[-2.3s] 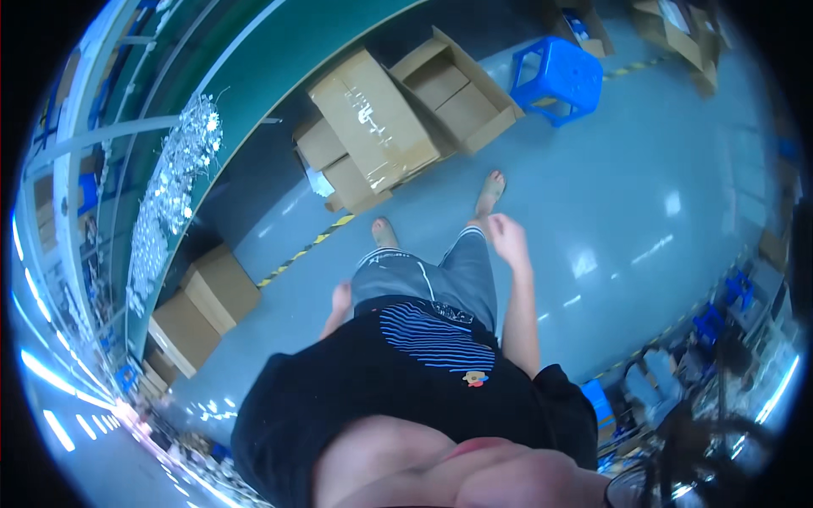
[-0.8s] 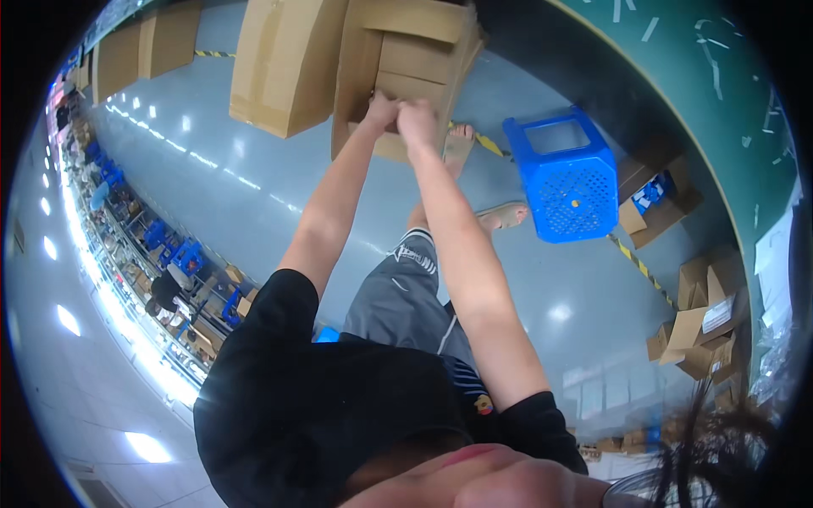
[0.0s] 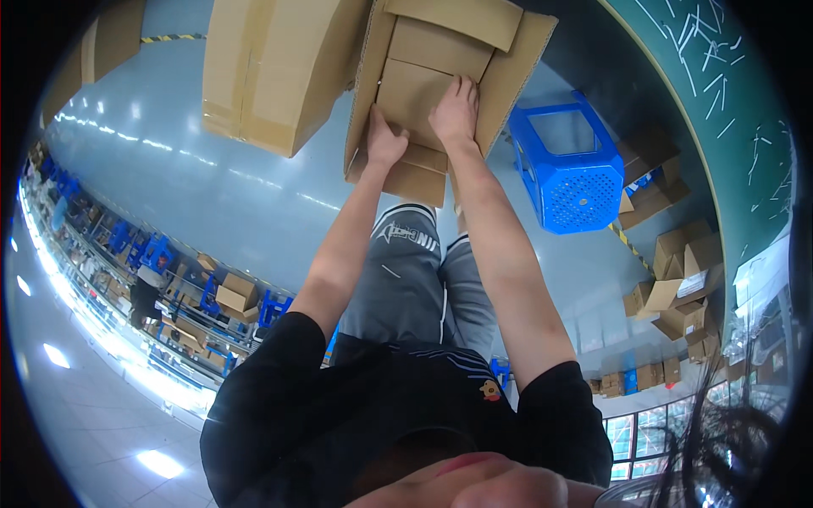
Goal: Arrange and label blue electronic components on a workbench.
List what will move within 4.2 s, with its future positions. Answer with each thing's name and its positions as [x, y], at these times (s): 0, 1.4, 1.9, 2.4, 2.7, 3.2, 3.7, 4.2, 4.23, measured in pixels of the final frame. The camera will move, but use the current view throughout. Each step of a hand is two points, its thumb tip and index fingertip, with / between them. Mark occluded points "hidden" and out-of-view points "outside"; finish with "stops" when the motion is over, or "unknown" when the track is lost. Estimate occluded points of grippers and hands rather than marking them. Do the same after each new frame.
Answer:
small cardboard box with hinged lid: [413, 99] [415, 116] [418, 123] [303, 273] [585, 368] hidden hidden [754, 100] [754, 100]
left hand: [401, 129]/[374, 106] [429, 145]/[404, 115] [414, 202]/[392, 174] [345, 200]/[349, 184] [412, 221]/[491, 162] [704, 75]/outside [687, 33]/outside [684, 70]/[665, 47] [684, 69]/[666, 43]
right hand: [440, 101]/[457, 73] [403, 108]/[398, 98] [444, 123]/[419, 108] [409, 226]/[383, 197] [611, 377]/[672, 300] [740, 168]/[734, 132] [737, 129]/[729, 110] [723, 125]/[710, 118] [722, 125]/[709, 118]

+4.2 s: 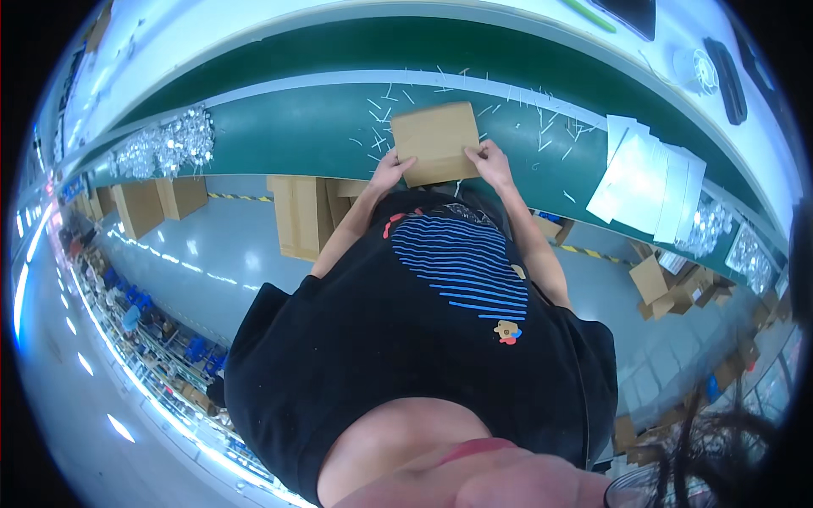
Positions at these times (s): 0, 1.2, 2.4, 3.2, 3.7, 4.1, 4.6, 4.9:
small cardboard box with hinged lid: [436, 145] [442, 153] [456, 153] [429, 148] [460, 108] [454, 98] [444, 105] [425, 118]
pile of blue battery packs: hidden hidden hidden hidden hidden hidden [451, 75] [451, 97]
left hand: [413, 166]/[414, 155] [409, 144]/[410, 141] [421, 164]/[417, 142] [384, 173]/[394, 165] [421, 110]/[429, 103] [412, 80]/[426, 88] [396, 102]/[417, 110] [359, 128]/[375, 114]
right hand: [470, 156]/[474, 155] [461, 105]/[480, 95] [485, 174]/[489, 165] [467, 175]/[473, 168] [511, 116]/[491, 115] [497, 102]/[484, 103] [500, 117]/[481, 117] [494, 127]/[482, 117]

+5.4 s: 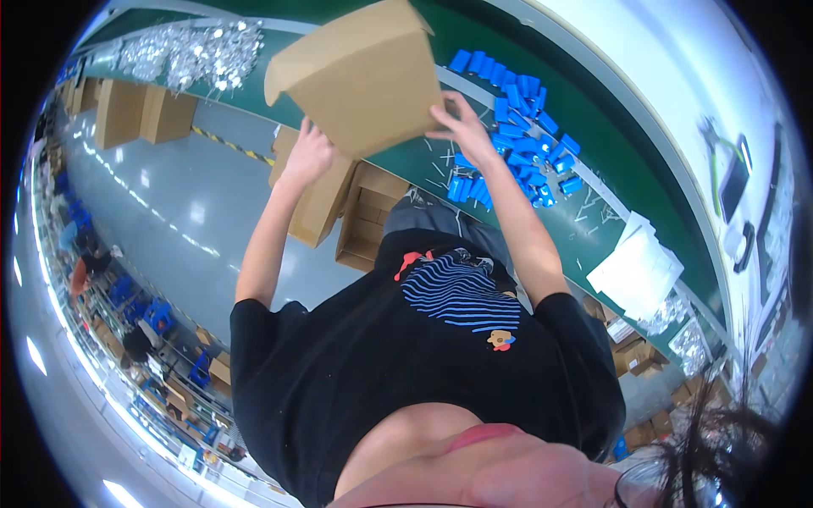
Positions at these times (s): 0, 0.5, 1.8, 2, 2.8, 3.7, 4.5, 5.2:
small cardboard box with hinged lid: [360, 81] [367, 94] [295, 78] stops
pile of blue battery packs: [518, 142] [518, 142] [496, 149] [485, 136] [478, 136] [452, 138] [465, 133] [488, 157]
left hand: [336, 158]/[342, 145] [325, 133]/[314, 122] [328, 95]/[323, 82] [422, 50]/[412, 25] [387, 58]/[388, 47] [378, 126]/[358, 113] [403, 56]/[407, 45] [472, 191]/[481, 163]
right hand: [439, 104]/[430, 105] [403, 122]/[400, 110] [470, 73]/[500, 59] [448, 62]/[479, 43] [394, 86]/[389, 67] [382, 79]/[376, 68] [423, 91]/[426, 71] [556, 171]/[576, 171]

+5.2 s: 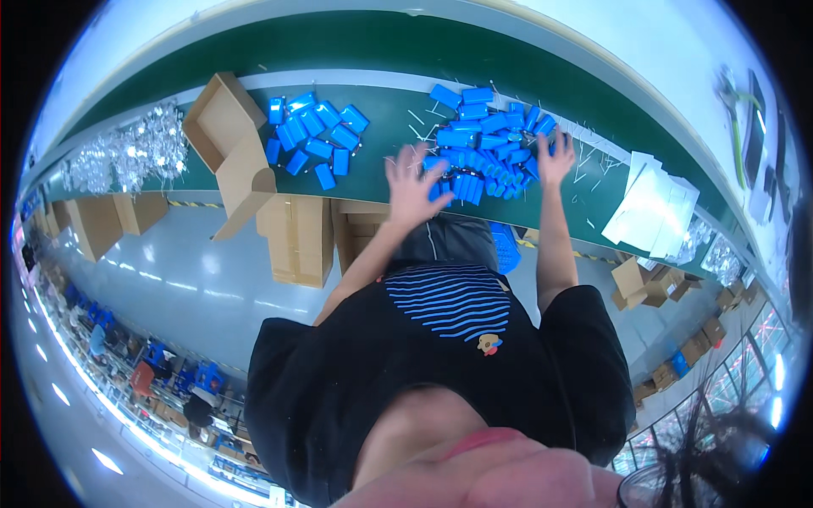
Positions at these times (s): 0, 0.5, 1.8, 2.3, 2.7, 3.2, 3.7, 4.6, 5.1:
small cardboard box with hinged lid: [231, 142] [231, 142] [231, 142] [231, 142] [231, 142] [231, 142] [231, 142] [231, 142] [215, 166]
pile of blue battery packs: [457, 144] [408, 139] [390, 138] [384, 135] [373, 131] [377, 103] stops
left hand: [451, 192]/[450, 161] [424, 180]/[451, 168] [323, 107]/[321, 94] [406, 203]/[430, 196] [369, 192]/[390, 180] [364, 253]/[369, 246] [479, 222]/[482, 213] [425, 207]/[426, 203] [227, 188]/[199, 185]
right hand: [534, 132]/[556, 124] [453, 122]/[475, 105] [499, 174]/[524, 163] [439, 170]/[454, 148] [442, 186]/[472, 176] [507, 262]/[506, 265] [519, 158]/[520, 154] [537, 191]/[542, 194] [457, 192]/[461, 194]

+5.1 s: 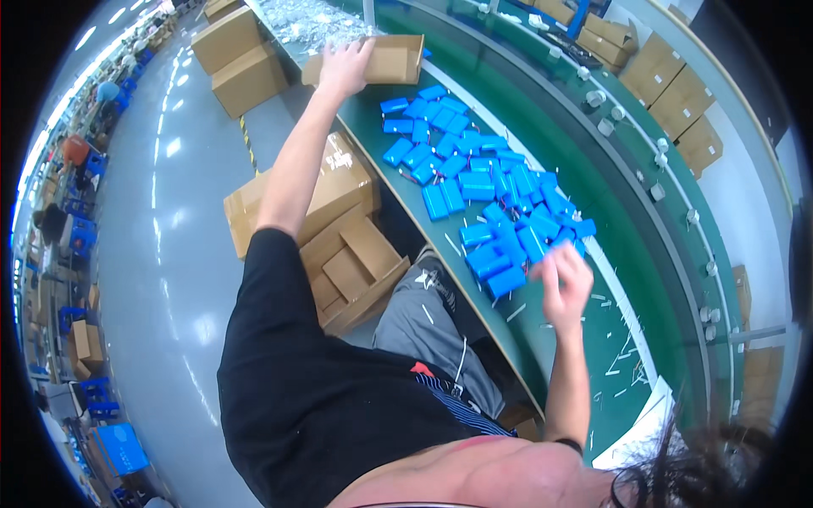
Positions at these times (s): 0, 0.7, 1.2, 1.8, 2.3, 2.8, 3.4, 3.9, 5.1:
small cardboard box with hinged lid: [379, 60] [321, 163] [291, 214] [290, 193] [282, 179] stops
blue battery pack: [426, 53] [429, 49] [460, 95] hidden hidden hidden hidden hidden hidden
blue battery pack: hidden hidden hidden hidden hidden hidden [543, 289] [543, 289] [545, 336]
small white label: hidden hidden hidden hidden hidden hidden hidden [605, 387] [587, 344]
left hand: [357, 78]/[368, 40] [244, 199]/[224, 201] [221, 253]/[201, 251] [314, 220]/[307, 202] [322, 192]/[316, 172] [508, 291]/[534, 273] [534, 283]/[556, 279] [599, 329]/[608, 329] [523, 344]/[540, 330]
right hand: [543, 257]/[536, 273] [427, 53]/[425, 47] [460, 97]/[464, 95] [480, 139]/[482, 142] [485, 175]/[489, 166] [622, 345]/[626, 340] [608, 449]/[619, 455] [615, 396]/[628, 396] [595, 343]/[601, 330]

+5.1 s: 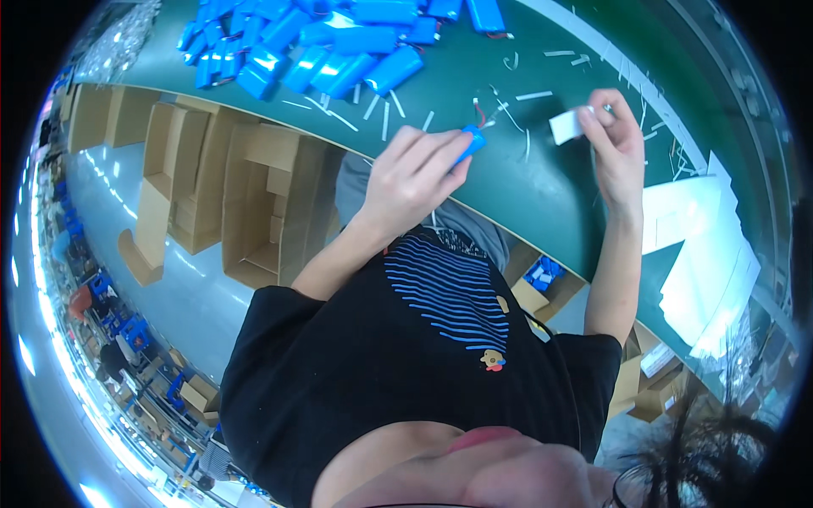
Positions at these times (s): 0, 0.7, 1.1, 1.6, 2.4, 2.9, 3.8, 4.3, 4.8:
blue battery pack: [466, 145] [461, 153] [479, 147] [481, 156] [524, 168] [579, 177] [579, 177] [579, 177] hidden
blue battery pack: [395, 70] [395, 70] [395, 70] [395, 70] [395, 70] [398, 80] [490, 225] [491, 260] [488, 256]
small white label: [569, 124] [540, 165] [492, 168] [491, 164] [530, 177] [582, 178] [582, 178] [582, 178] hidden
white label backing sheet: [677, 212] [677, 212] [677, 212] [677, 212] [677, 212] [653, 213] [603, 202] [583, 255] [560, 217]
left hand: [460, 163]/[466, 136] [471, 183]/[472, 134] [453, 119]/[504, 128] [454, 123]/[508, 137] [456, 130]/[457, 103] [409, 86]/[415, 59] [505, 241]/[519, 226] [505, 276]/[516, 262] [507, 261]/[510, 248]
right hand: [581, 120]/[583, 96] [553, 162]/[556, 145] [507, 163]/[504, 153] [497, 157]/[498, 146] [540, 160]/[531, 141] [655, 220]/[672, 213] [595, 249]/[641, 239] [544, 287]/[589, 279] [531, 288]/[575, 266]

